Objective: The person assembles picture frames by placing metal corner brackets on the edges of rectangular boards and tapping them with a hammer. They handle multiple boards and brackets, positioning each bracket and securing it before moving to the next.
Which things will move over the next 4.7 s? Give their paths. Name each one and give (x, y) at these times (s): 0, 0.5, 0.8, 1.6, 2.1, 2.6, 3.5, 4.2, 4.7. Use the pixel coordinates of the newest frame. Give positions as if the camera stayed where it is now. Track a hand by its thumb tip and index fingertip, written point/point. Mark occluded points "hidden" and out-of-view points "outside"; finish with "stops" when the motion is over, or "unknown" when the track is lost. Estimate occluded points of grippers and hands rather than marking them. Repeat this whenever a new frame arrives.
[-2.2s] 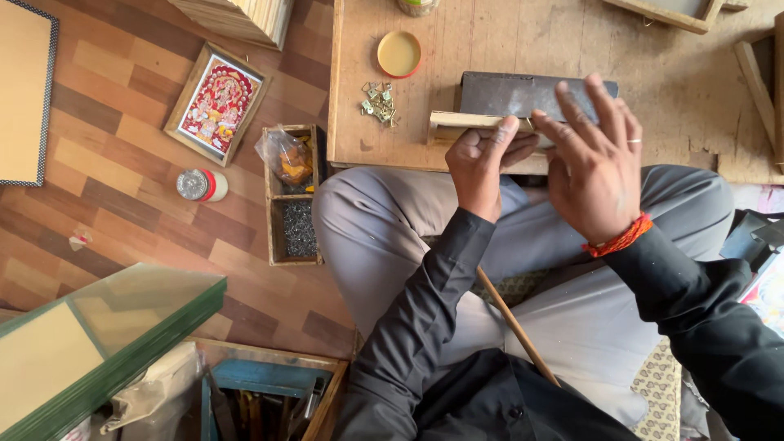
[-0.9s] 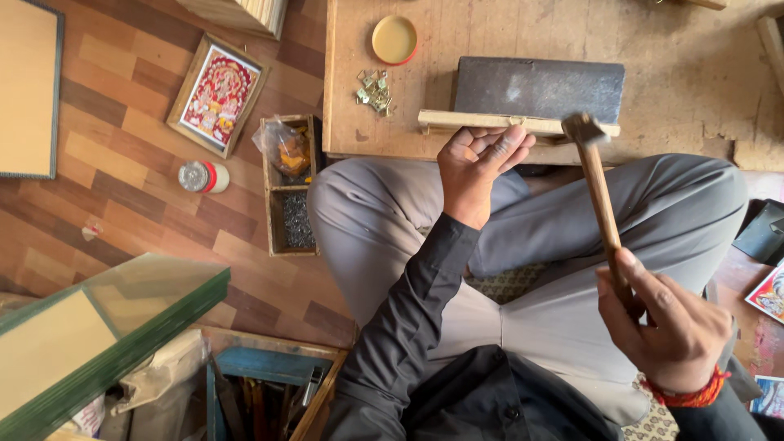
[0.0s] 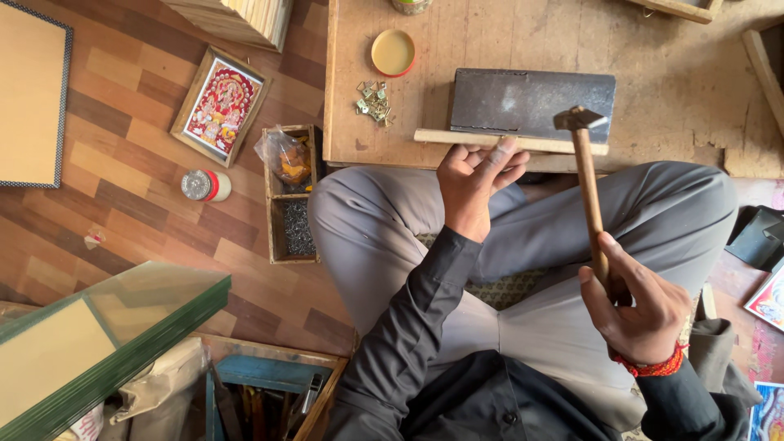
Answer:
wooden-handled hammer: (590, 196) (742, 209) (684, 225) (576, 242) (609, 213) (615, 217) (612, 192) (590, 192) (651, 197)
wooden frame with beige backing: (511, 142) (569, 101) (560, 87) (577, 78) (577, 78) (577, 78) (562, 77) (556, 79) (553, 76)
left hand: (508, 142)/(504, 141) (551, 141)/(546, 133) (546, 147)/(548, 157) (312, 232)/(303, 227) (311, 230)/(302, 229) (325, 147)/(316, 139) (566, 126)/(561, 120) (540, 122)/(570, 94) (542, 124)/(573, 82)
right hand: (590, 268)/(609, 233) (674, 278)/(734, 254) (648, 277)/(688, 252) (587, 295)/(600, 252) (611, 259)/(631, 216) (618, 260)/(640, 219) (636, 252)/(653, 212) (630, 269)/(631, 232) (650, 256)/(679, 228)

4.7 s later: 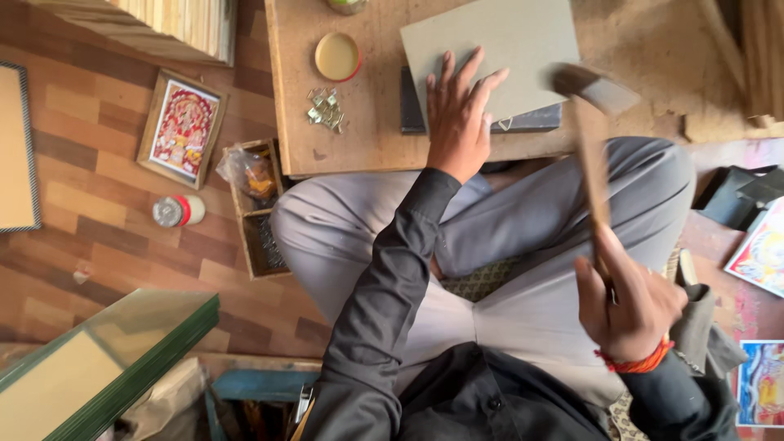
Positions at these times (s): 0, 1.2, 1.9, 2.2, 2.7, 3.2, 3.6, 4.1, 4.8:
wooden-handled hammer: (595, 178) (476, 290) stops
wooden frame with beige backing: (492, 64) (488, 75) outside outside outside hidden hidden hidden hidden
wooden frame with pale mottled backing: hidden hidden outside outside outside (51, 7) (70, 28) (304, 119) (450, 176)
small metal hanger bracket: hidden hidden hidden hidden hidden hidden hidden (471, 138) (536, 176)
left hand: (482, 116)/(503, 74) (454, 142)/(450, 127) (285, 81)/(266, 52) (196, 81)/(177, 60) unknown
right hand: (583, 243)/(603, 215) (562, 167)/(583, 110) outside outside outside (335, 121)/(325, 112) (345, 109)/(338, 107) (491, 115)/(487, 120) (557, 170)/(551, 169)

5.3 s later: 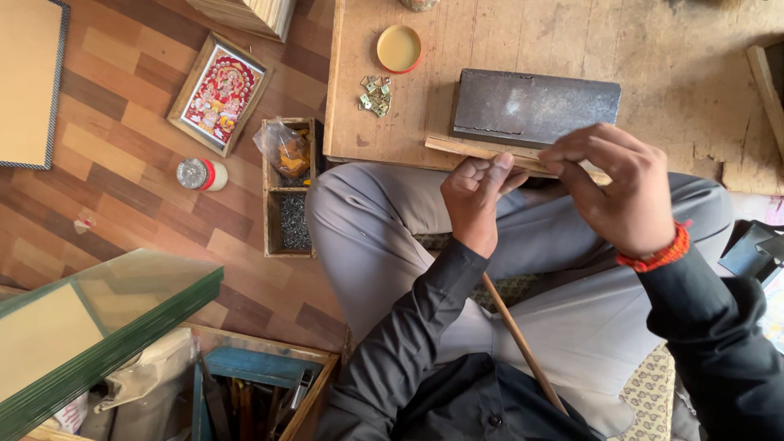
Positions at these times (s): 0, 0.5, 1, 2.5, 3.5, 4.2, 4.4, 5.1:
wooden-handled hammer: (514, 331) (514, 331) (514, 331) (617, 251) (565, 233) (670, 247) (648, 248) (688, 129)
wooden frame with pale mottled backing: (514, 158) (511, 145) (523, 148) (516, 166) (519, 169) (557, 106) (565, 93) (569, 92)
small metal hanger bracket: (539, 159) (522, 146) (523, 141) (521, 169) (519, 172) (549, 160) (550, 139) (550, 139)
left hand: (504, 156)/(510, 154) (511, 146)/(511, 149) (513, 145)/(514, 150) (520, 179)/(514, 170) (519, 182)/(510, 171) (549, 162)/(547, 153) (545, 158)/(544, 154) (304, 228)/(298, 222)
right hand: (558, 160)/(559, 150) (539, 146)/(537, 145) (542, 136)/(533, 126) (610, 317)/(639, 274) (578, 285)/(582, 250) (641, 287)/(678, 259) (626, 283)/(658, 252) (632, 146)/(652, 124)

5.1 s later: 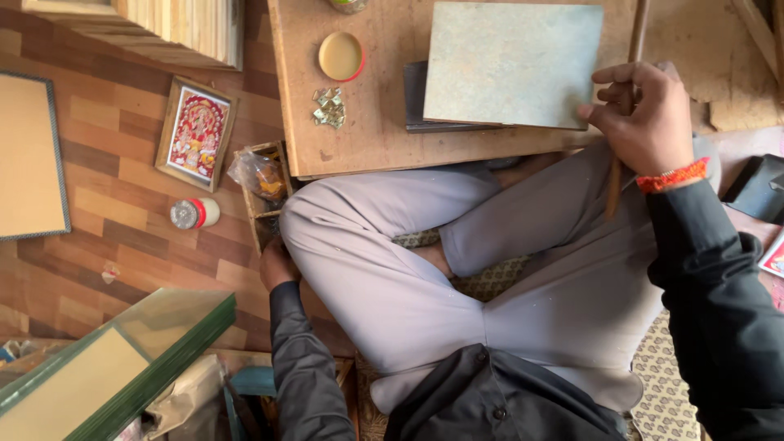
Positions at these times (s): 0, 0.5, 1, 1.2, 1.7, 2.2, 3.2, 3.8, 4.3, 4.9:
wooden-handled hammer: (631, 86) (607, 65) (600, 72) (613, 89) (545, 166) (648, 181) (529, 235) (504, 229) stops
wooden frame with pale mottled backing: (512, 65) (500, 54) (496, 56) (500, 57) (502, 58) (501, 57) (497, 47) (520, 40) hidden hidden
left hand: (296, 244)/(290, 239) (271, 232)/(267, 238) (486, 100)/(479, 100) (500, 101)/(492, 100) (501, 108)/(491, 105) (485, 105)/(496, 84) (477, 110)/(502, 94) (445, 95)/(419, 53) unknown
right hand: (585, 110)/(603, 83) (570, 82)/(579, 42) (571, 85)/(575, 47) (593, 116)/(616, 61) (564, 229)/(565, 189) (586, 217)/(598, 186) (531, 255)/(529, 216) (586, 105)/(601, 56) (553, 50)/(566, 24) (323, 77)/(308, 78)

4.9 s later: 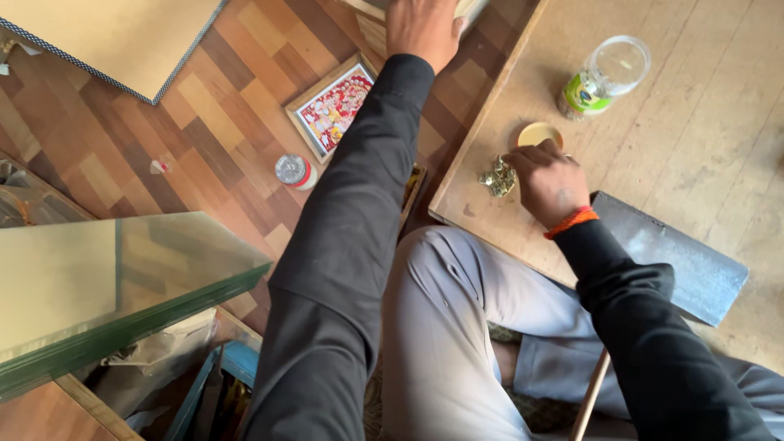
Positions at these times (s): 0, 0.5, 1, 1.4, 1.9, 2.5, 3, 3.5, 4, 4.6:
wooden frame with beige backing: (410, 10) (442, 46) (537, 303) (588, 307) (585, 280) (577, 267) (593, 279) (595, 304) (620, 312) (703, 282)
small metal hanger bracket: hidden hidden (697, 336) (627, 321) (599, 284) (602, 283) (604, 281) hidden hidden hidden
left hand: (463, 19)/(450, 3) (397, 102)/(398, 78) (526, 317)/(524, 289) (569, 291)/(575, 294) (580, 269)/(587, 270) (583, 258)/(587, 268) (582, 259)/(587, 266) (532, 295)/(536, 289) (371, 267)/(371, 260) (368, 245)/(362, 247)
right hand: (524, 171)/(510, 162) (542, 183)/(542, 167) (711, 332)/(716, 327) (637, 326)/(647, 321) (623, 287)/(621, 291) (602, 279)/(605, 273) (621, 287)/(613, 284) (637, 325)/(642, 277) (663, 325)/(663, 282) (715, 342)/(718, 308)

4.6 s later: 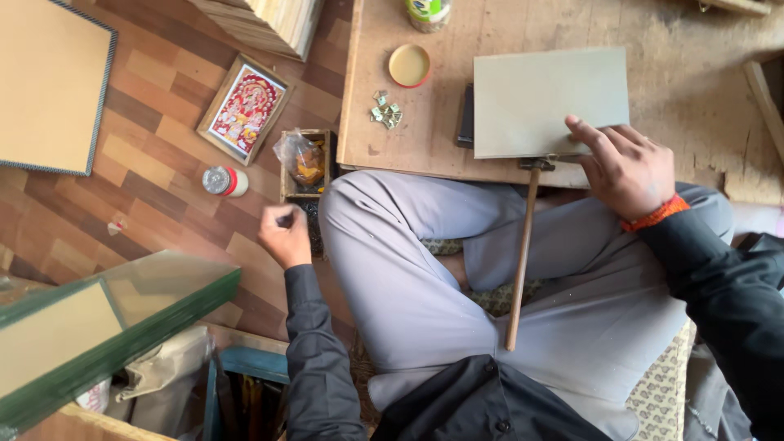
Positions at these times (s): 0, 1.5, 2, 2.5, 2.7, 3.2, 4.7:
wooden-handled hammer: (524, 251) (524, 251) (627, 226) (617, 218) (618, 218) (648, 208) (584, 221)
left hand: (298, 203)/(293, 207) (551, 142)/(546, 137) (550, 149)/(545, 144) (550, 151)/(542, 146) (546, 157)/(542, 140) (553, 153)/(558, 113) (544, 167)/(555, 112)
right hand: (582, 150)/(567, 118) (506, 291)/(519, 239) (616, 313)/(641, 275) (614, 302)/(625, 268) (622, 309)/(642, 277) (633, 295)/(662, 268) (591, 302)/(602, 262)

